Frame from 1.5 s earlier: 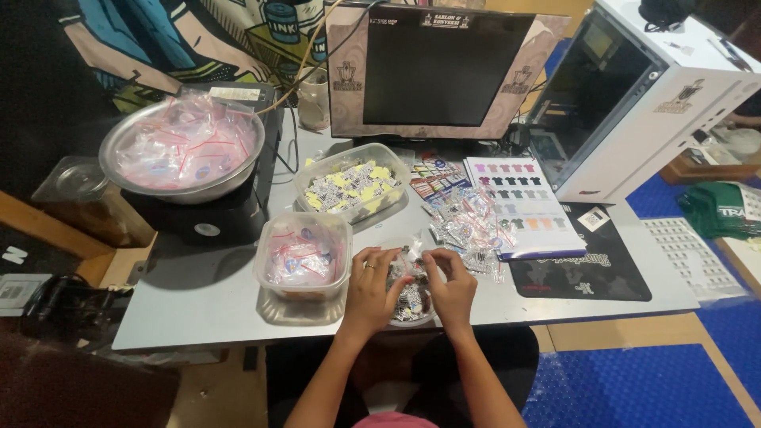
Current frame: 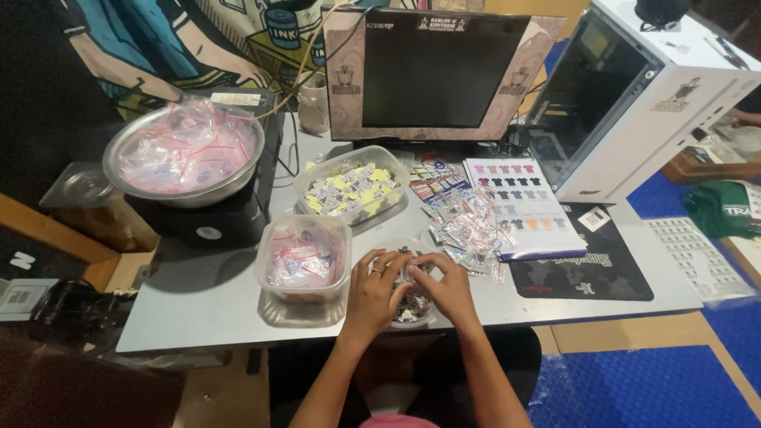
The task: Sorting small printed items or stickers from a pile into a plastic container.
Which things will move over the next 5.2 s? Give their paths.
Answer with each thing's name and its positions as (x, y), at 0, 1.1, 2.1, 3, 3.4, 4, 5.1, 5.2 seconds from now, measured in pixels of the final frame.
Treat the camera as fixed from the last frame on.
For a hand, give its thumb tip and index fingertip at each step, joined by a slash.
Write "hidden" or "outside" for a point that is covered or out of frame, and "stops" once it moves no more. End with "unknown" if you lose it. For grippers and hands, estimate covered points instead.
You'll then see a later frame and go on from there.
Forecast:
left hand: (412, 284)/(408, 256) (387, 269)/(395, 250) (384, 265)/(383, 249) (385, 266)/(383, 251) (394, 269)/(393, 258) (389, 267)/(389, 269) (397, 270)/(394, 271) (397, 269)/(393, 273)

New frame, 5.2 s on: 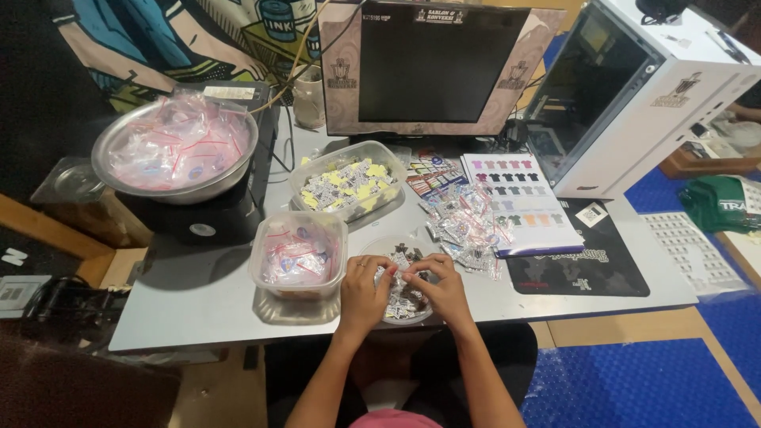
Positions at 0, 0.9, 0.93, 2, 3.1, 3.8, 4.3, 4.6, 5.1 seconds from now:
left hand: (394, 267)/(390, 270) (403, 277)/(401, 272) (403, 277)/(401, 272) (413, 276)/(393, 251) (361, 257)/(354, 250) (378, 265)/(379, 261) (379, 255)/(383, 242) (383, 258)/(380, 242) (406, 266)/(373, 231)
right hand: (404, 278)/(408, 272) (410, 269)/(413, 265) (409, 269)/(413, 264) (429, 217)/(435, 205) (454, 232)/(451, 209) (453, 233)/(445, 222) (396, 269)/(400, 250) (395, 265)/(414, 239) (409, 256)/(427, 235)

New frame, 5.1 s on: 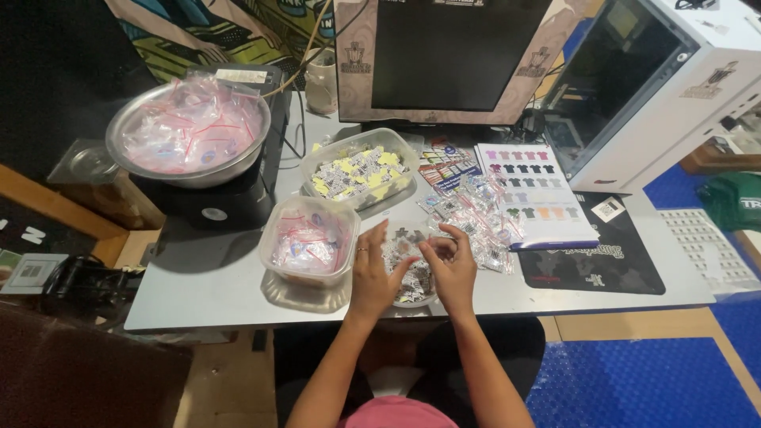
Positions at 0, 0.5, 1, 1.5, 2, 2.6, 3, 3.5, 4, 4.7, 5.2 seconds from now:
left hand: (417, 256)/(385, 219) (414, 272)/(415, 239) (419, 263)/(407, 236) (411, 264)/(409, 238) (412, 264)/(412, 241) (402, 250)/(386, 230) (409, 254)/(392, 233) (410, 254)/(395, 231) (411, 257)/(402, 231) (412, 259)/(406, 231) (415, 261)/(412, 236)
right hand: (420, 246)/(439, 225) (406, 255)/(424, 231) (419, 247)/(419, 247) (408, 255)/(413, 252) (407, 250)/(400, 258) (408, 257)/(402, 247) (404, 264)/(402, 257) (425, 255)/(415, 240) (429, 244)/(439, 232) (427, 246)/(421, 238) (424, 247)/(421, 242)

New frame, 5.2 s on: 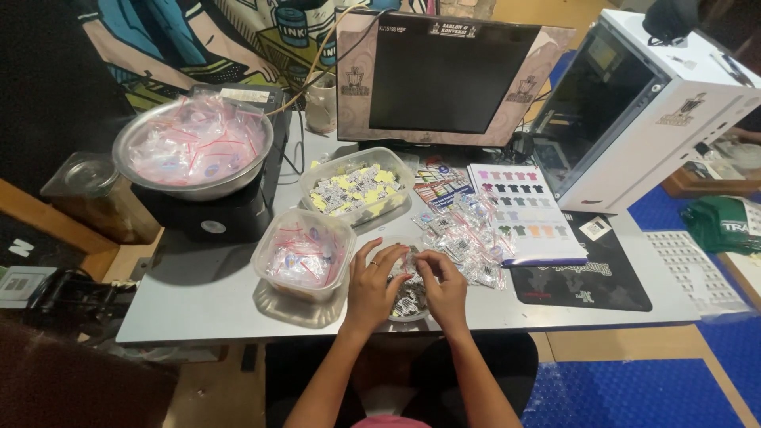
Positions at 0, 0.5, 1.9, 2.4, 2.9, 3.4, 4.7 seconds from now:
left hand: (411, 275)/(408, 250) (409, 275)/(407, 252) (412, 287)/(417, 259) (412, 287)/(416, 261) (409, 276)/(403, 249) (401, 269)/(391, 241) (399, 272)/(388, 246)
right hand: (420, 261)/(417, 256) (416, 266)/(412, 260) (411, 280)/(410, 258) (413, 280)/(411, 259) (420, 269)/(414, 256) (398, 280)/(397, 276) (410, 257)/(414, 246)

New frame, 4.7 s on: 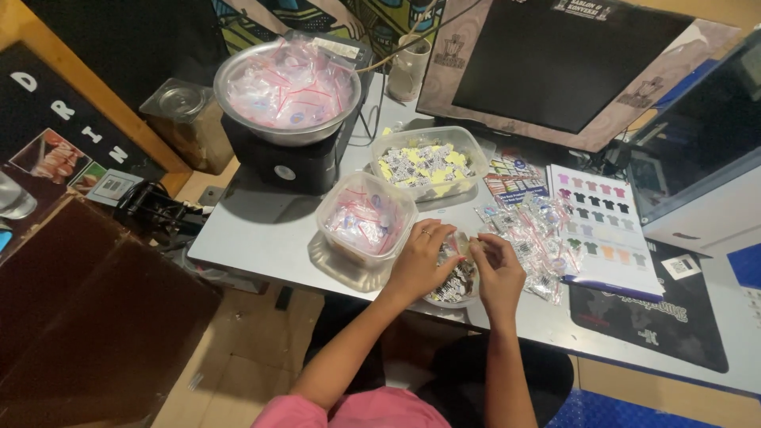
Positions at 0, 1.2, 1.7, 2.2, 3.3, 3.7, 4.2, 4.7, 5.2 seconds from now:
small clear zip bag with red seal: (457, 245) (464, 244) (464, 245) (465, 245) (466, 255) (467, 256) (466, 253) stops
left hand: (457, 259)/(453, 230) (466, 261)/(460, 231) (463, 260)/(462, 231) (464, 259)/(463, 229) (463, 270)/(469, 245) (466, 274)/(474, 247) (466, 256)/(475, 238) (454, 244)/(466, 224) (460, 248)/(458, 224)
right hand: (473, 247)/(481, 237) (484, 246)/(489, 242) (489, 251)/(490, 240) (477, 248)/(488, 238) (469, 255)/(478, 245) (467, 260)/(477, 245) (469, 256)/(479, 241) stops

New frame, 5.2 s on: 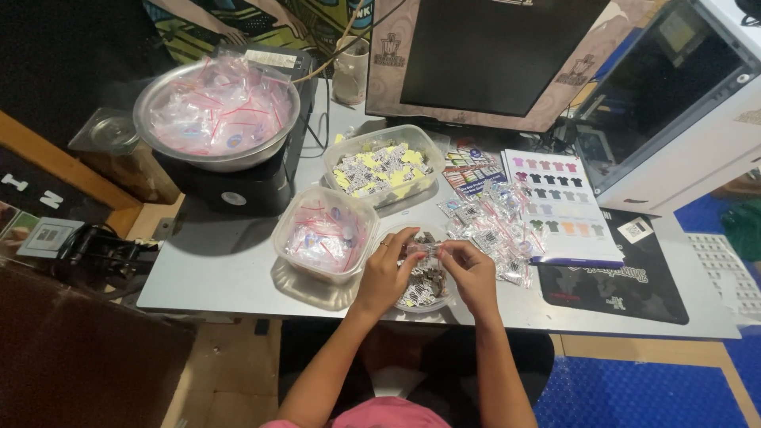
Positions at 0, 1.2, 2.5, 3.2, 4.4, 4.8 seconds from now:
left hand: (423, 254)/(417, 229) (412, 250)/(413, 237) (407, 248)/(415, 238) (416, 254)/(425, 245) (415, 251)/(414, 241) (427, 260)/(425, 231)

